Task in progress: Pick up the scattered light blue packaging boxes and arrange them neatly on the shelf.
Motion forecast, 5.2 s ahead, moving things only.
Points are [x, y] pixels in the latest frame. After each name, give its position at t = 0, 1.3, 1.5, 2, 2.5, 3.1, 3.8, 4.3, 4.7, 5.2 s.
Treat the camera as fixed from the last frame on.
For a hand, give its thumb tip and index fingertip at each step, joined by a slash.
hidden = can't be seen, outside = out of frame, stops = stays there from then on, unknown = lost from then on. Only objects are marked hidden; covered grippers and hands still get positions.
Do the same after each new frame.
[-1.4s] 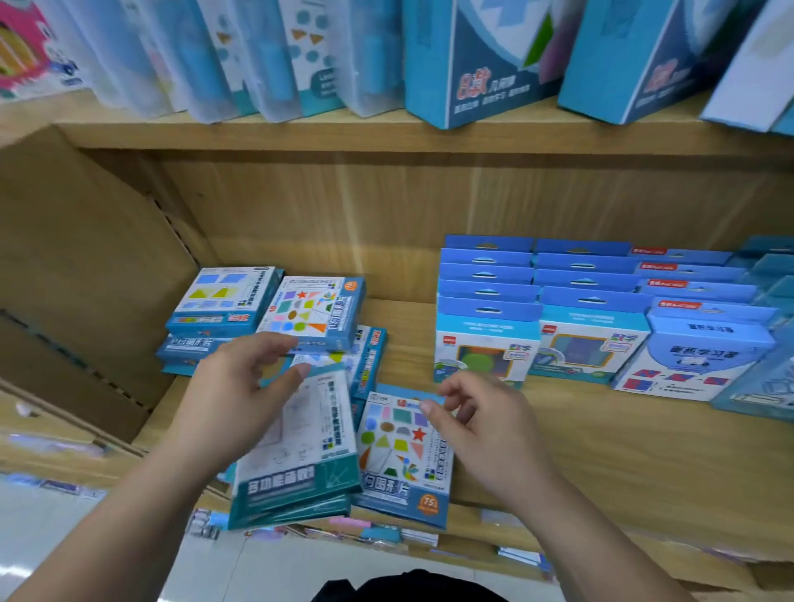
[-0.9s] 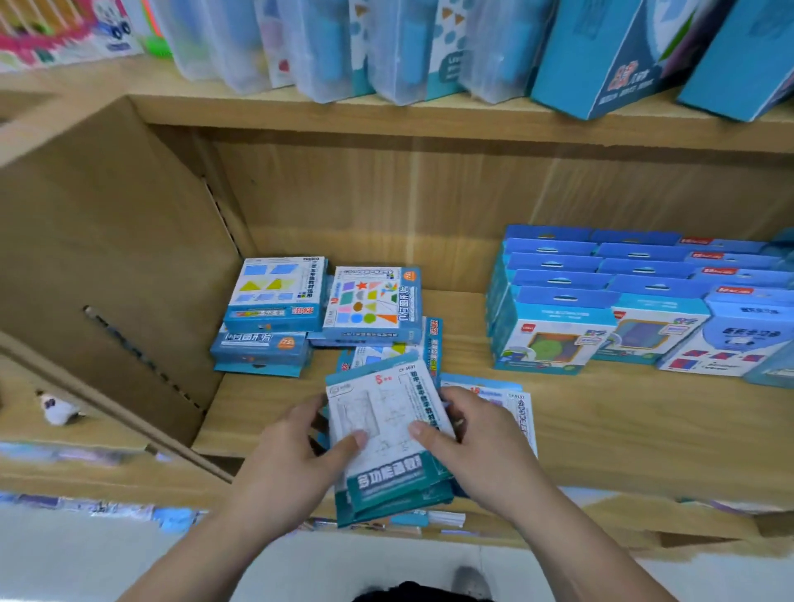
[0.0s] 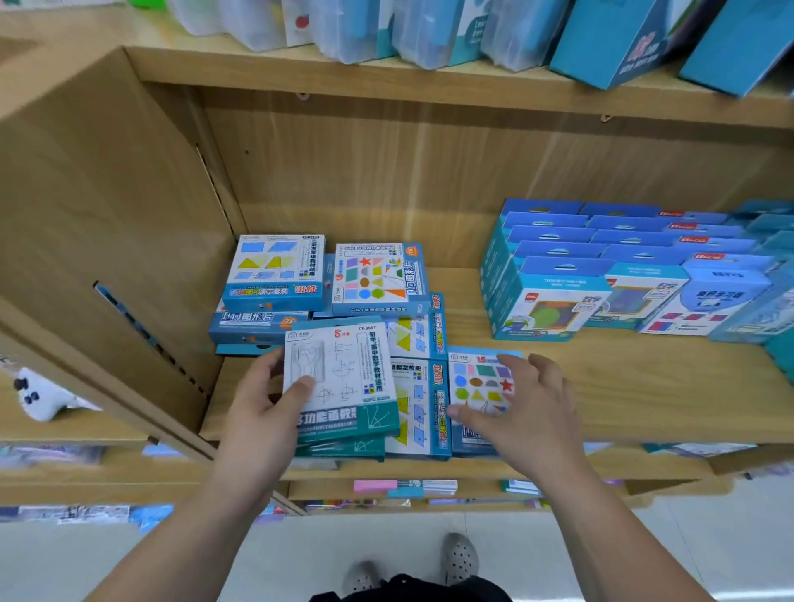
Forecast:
stack of green and white ruler packs: [341, 385] [371, 389] stops
light blue box with colorful shapes: [484, 397] [532, 318] [514, 250] [481, 218] [454, 235] [455, 202] stops
light blue box with colorful shapes: [378, 277] [378, 277] [378, 277] [398, 275] [394, 251] [415, 223] [476, 242] [459, 251] [430, 266] [468, 204]
left hand: [304, 374]/[300, 348] [393, 320]/[370, 273] [435, 258]/[411, 218] [415, 312]/[393, 236] [412, 298]/[376, 208] [436, 278]/[406, 180] [448, 271]/[445, 244] [383, 215]/[383, 221] [400, 249]/[380, 228] [430, 215]/[437, 188]
right hand: [449, 406]/[497, 357] [551, 308]/[572, 261] [532, 247]/[564, 201] [502, 218]/[506, 171] [484, 229]/[482, 196] [467, 231]/[463, 147] [495, 200]/[493, 174] [487, 266]/[491, 239] [445, 317]/[453, 275] [491, 201]/[502, 184]

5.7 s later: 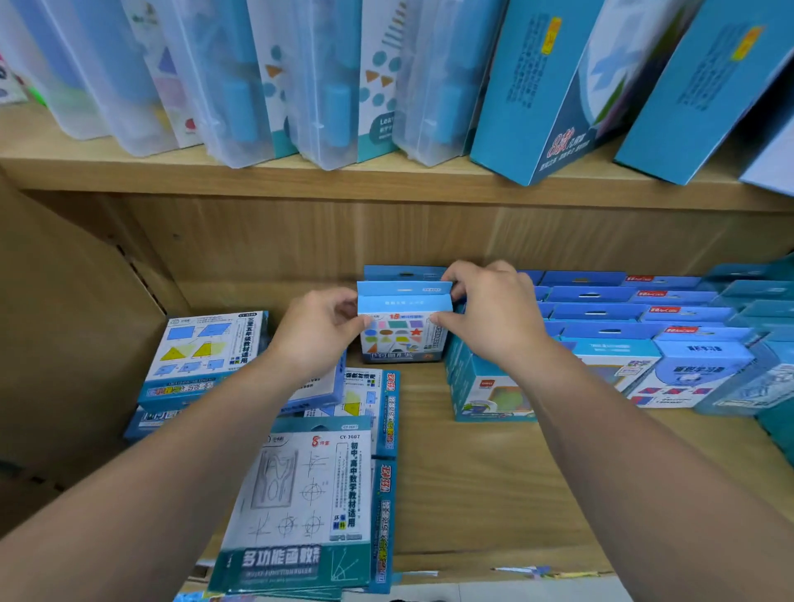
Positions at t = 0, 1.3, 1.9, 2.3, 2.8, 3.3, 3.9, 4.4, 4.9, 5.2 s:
blue and white area learning kit box: [318, 387] [273, 361] [380, 340] [666, 364] [752, 417] [706, 394] [682, 385] [674, 388] stops
left hand: [367, 315]/[373, 302] [253, 370]/[245, 345] [330, 331]/[343, 314] [572, 367]/[580, 335] [687, 414]/[710, 392] [678, 386]/[670, 383] [657, 392]/[650, 387] [669, 406]/[666, 400] [402, 437]/[401, 430] [277, 475]/[264, 457]
right hand: [430, 311]/[443, 280] [305, 363]/[317, 354] [438, 368]/[443, 321] [658, 391]/[683, 339] [749, 434]/[766, 415] [726, 411]/[738, 413] [714, 410]/[727, 414] [730, 412]/[741, 411] [491, 456]/[498, 453] [372, 466]/[377, 448]

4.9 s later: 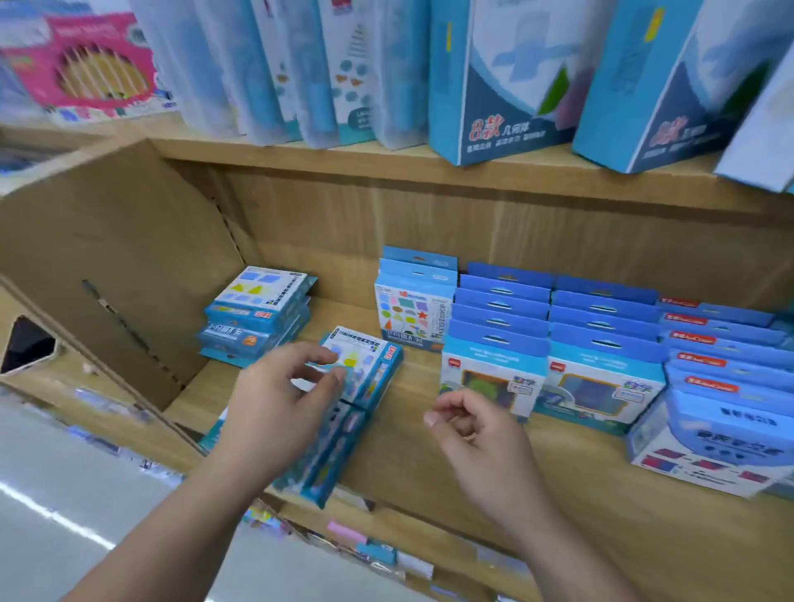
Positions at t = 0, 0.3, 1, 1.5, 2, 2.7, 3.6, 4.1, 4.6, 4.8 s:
stack of green and white ruler packs: [223, 432] [268, 409] [246, 398] [216, 284] [213, 277] [209, 268] stops
teal box with yellow triangles: [356, 362] [356, 362] [356, 362] [356, 362] [356, 362] [364, 370] [368, 431] [363, 338] [336, 311] [346, 306]
teal box with yellow triangles: [325, 453] [325, 453] [325, 453] [325, 453] [325, 453] [306, 442] [286, 419] [300, 430] stops
left hand: [342, 369]/[340, 362] [261, 379]/[258, 366] [255, 389]/[258, 350] [220, 272]/[222, 245] [215, 312]/[216, 278] [268, 454]/[295, 374] [267, 438]/[272, 375] [285, 415]/[291, 373] [296, 302]/[297, 276] [310, 300]/[309, 276]
right hand: [427, 419]/[431, 416] [331, 398]/[340, 387] [305, 391]/[306, 372] [266, 295]/[281, 277] [271, 277]/[268, 276] [350, 390]/[383, 361] [372, 411]/[393, 410] [367, 352]/[379, 328] [346, 332]/[364, 313] [358, 322]/[376, 326]

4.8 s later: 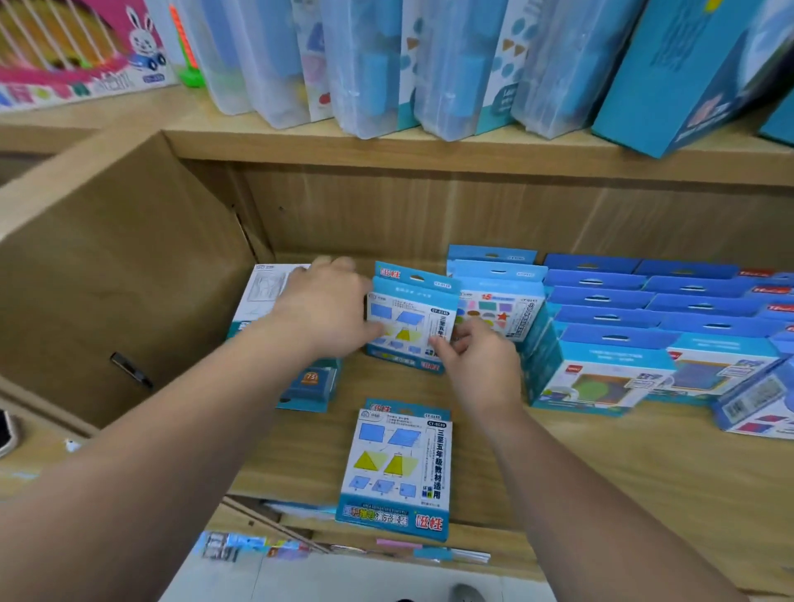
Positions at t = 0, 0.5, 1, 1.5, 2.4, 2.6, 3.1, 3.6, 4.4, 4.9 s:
teal box with yellow triangles: [411, 318] [406, 300] [407, 294] [396, 291] [415, 289] [420, 289] [412, 252] stops
teal box with yellow triangles: [397, 467] [397, 467] [397, 467] [397, 467] [397, 467] [397, 467] [398, 468] [419, 411] [407, 307] [410, 303]
left hand: [387, 321]/[368, 290] [382, 285]/[359, 277] [404, 271]/[368, 251] [393, 282]/[386, 260] [401, 272]/[403, 245] [408, 286]/[401, 259] [372, 456]/[360, 438] [389, 427]/[394, 396] [402, 354]/[368, 297] [400, 368]/[380, 315]
right hand: [434, 335]/[452, 336] [419, 331]/[417, 327] [431, 323]/[432, 321] [455, 308]/[444, 263] [464, 345]/[470, 313] [436, 379]/[455, 356] [425, 451]/[443, 431] [454, 413]/[454, 381] [422, 351]/[449, 314] [425, 351]/[430, 328]

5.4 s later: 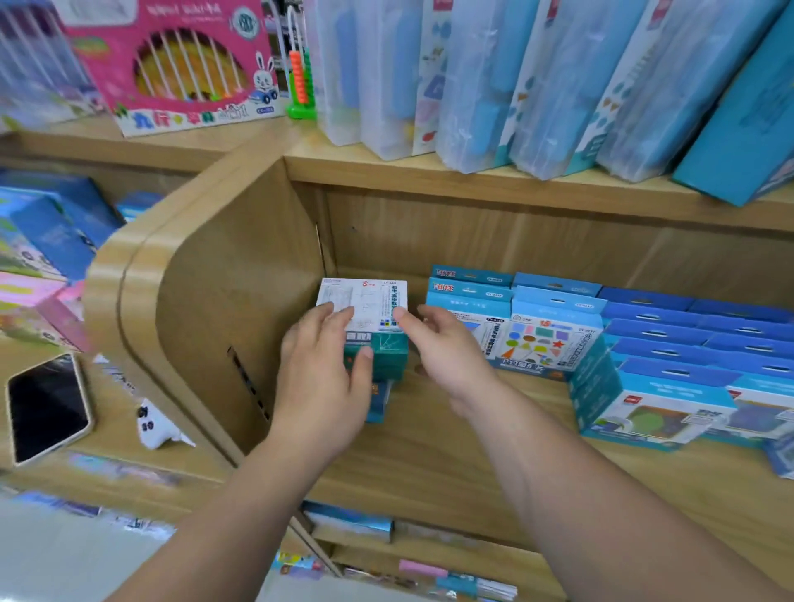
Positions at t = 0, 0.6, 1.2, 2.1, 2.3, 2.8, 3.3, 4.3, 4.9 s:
stack of green and white ruler packs: [363, 320] [393, 366] [413, 378] [531, 482] [570, 492] [679, 512] [697, 510] stops
teal box with yellow triangles: hidden [356, 325] [356, 325] [356, 325] [356, 325] [356, 325] [356, 325] [364, 341] [388, 389]
left hand: [361, 345]/[346, 313] [363, 415]/[345, 339] [375, 399]/[350, 348] [524, 533]/[513, 452] [569, 545]/[543, 461] [693, 557]/[629, 484] [418, 403]/[379, 370] [373, 436]/[350, 377] [383, 444]/[361, 401]
right hand: [396, 305]/[412, 303] [423, 369]/[413, 362] [454, 385]/[443, 364] [574, 457]/[569, 448] [620, 463]/[620, 455] [745, 462]/[756, 452] [557, 414]/[552, 403] [381, 377]/[390, 332] [435, 410]/[427, 392]

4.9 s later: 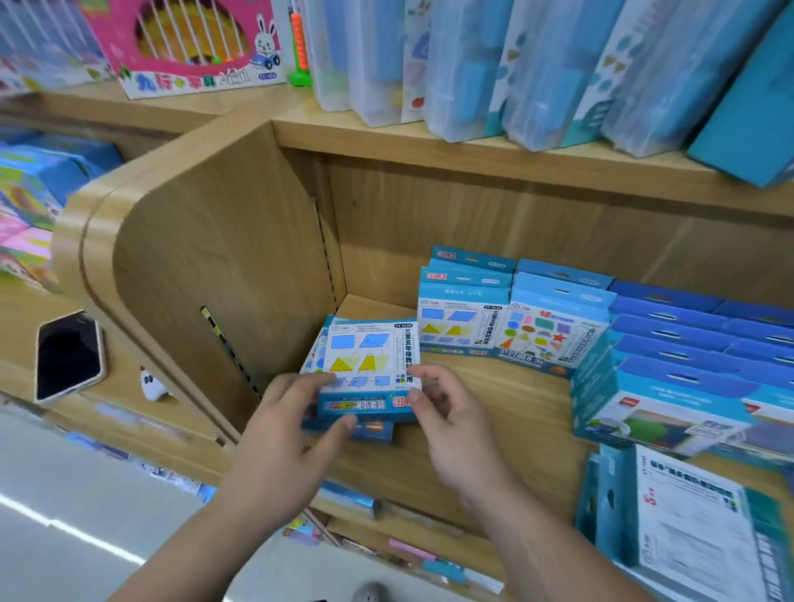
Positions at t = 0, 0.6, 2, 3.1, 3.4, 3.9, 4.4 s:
teal box with yellow triangles: [368, 366] [469, 372] [454, 320] stops
light blue box with colorful shapes: [360, 428] [360, 428] [360, 428] [347, 404] [383, 455] [647, 476] [722, 451]
left hand: [352, 418]/[337, 374] [413, 396]/[396, 355] [437, 307]/[433, 288] [340, 395]/[334, 375] [346, 395]/[346, 388] [487, 414]/[493, 392] [528, 403]/[525, 364]
right hand: [412, 391]/[405, 372] [497, 426]/[496, 395] [483, 344]/[486, 341] [383, 398]/[384, 367] [413, 424]/[412, 379] [539, 423]/[555, 389] [551, 425]/[599, 381]

